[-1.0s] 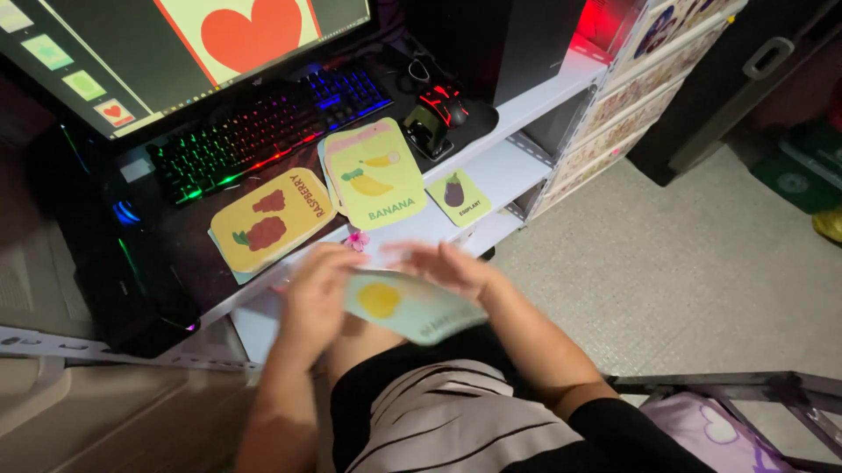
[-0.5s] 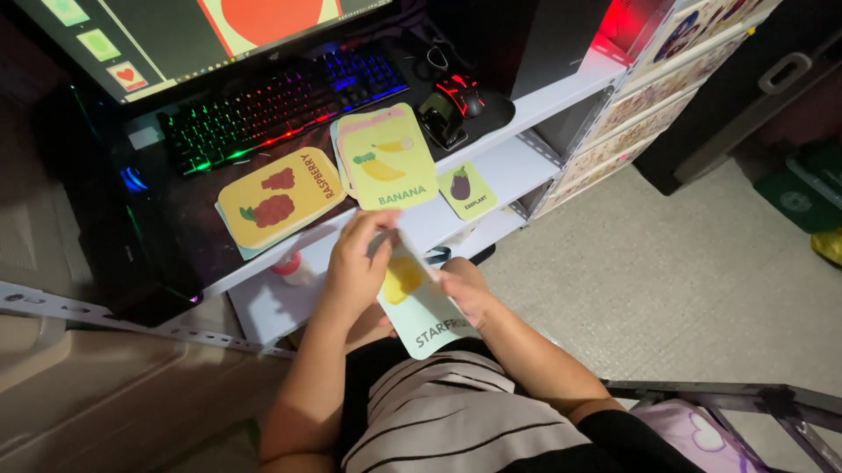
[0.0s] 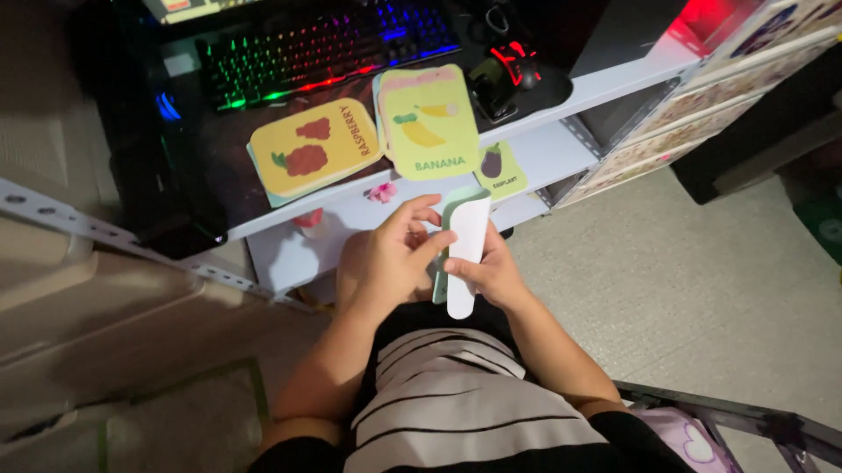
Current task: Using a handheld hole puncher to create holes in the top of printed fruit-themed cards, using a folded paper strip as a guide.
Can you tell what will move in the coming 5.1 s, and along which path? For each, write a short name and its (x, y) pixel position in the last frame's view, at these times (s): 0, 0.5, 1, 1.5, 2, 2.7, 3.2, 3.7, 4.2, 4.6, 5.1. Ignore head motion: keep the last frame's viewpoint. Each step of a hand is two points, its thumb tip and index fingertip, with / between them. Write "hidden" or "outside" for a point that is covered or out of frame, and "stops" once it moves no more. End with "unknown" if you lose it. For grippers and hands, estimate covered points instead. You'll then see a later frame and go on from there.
light blue starfruit card: (463, 252) (461, 268) (459, 267) (459, 268) (458, 267) (458, 269) (457, 269) (447, 266) (404, 251) (417, 253) (418, 269)
black hole puncher: (492, 92) (492, 92) (492, 92) (492, 92) (492, 92) (492, 92) (492, 92) (492, 92) (491, 82) (525, 106) (483, 178)
left hand: (453, 236)/(437, 198) (449, 238)/(444, 221) (443, 240)/(442, 221) (441, 241)/(441, 219) (439, 237)/(443, 213) (438, 242)/(440, 215) (440, 243)/(443, 218) (439, 246)/(437, 217) (391, 240)/(375, 175) (410, 252)/(419, 205) (416, 266)/(436, 218)
right hand: (433, 266)/(450, 224) (482, 246)/(472, 213) (470, 244)/(461, 221) (467, 246)/(461, 229) (458, 244)/(458, 227) (463, 238)/(462, 229) (484, 224)/(484, 224) (485, 207)/(466, 211) (491, 86)/(512, 83) (528, 117)/(532, 126) (492, 202)/(509, 204)

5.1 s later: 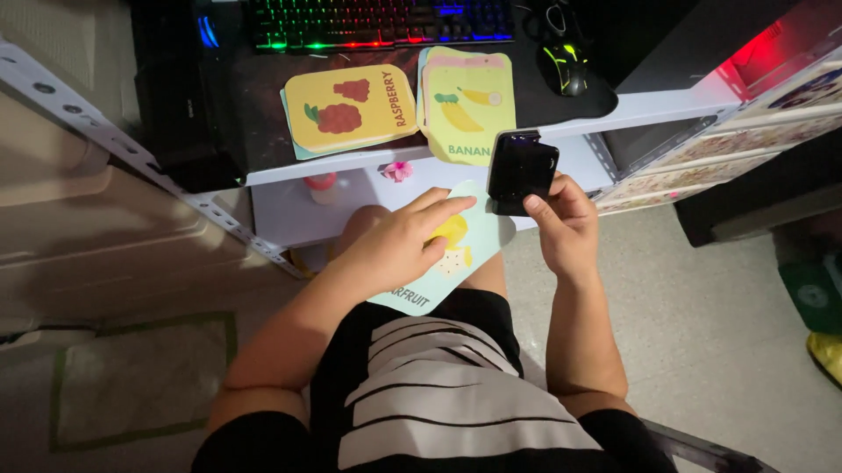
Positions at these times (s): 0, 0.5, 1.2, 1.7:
light blue starfruit card: (441, 250) (437, 249) (445, 235) (498, 218)
black hole puncher: (522, 172) (512, 193) (514, 199) (570, 180)
left hand: (440, 246)/(470, 202) (440, 237)/(471, 191) (443, 231)/(468, 172) (480, 214)/(508, 157)
right hand: (525, 198)/(542, 203) (517, 217)/(534, 203) (524, 220)/(539, 194) (582, 212)/(603, 179)

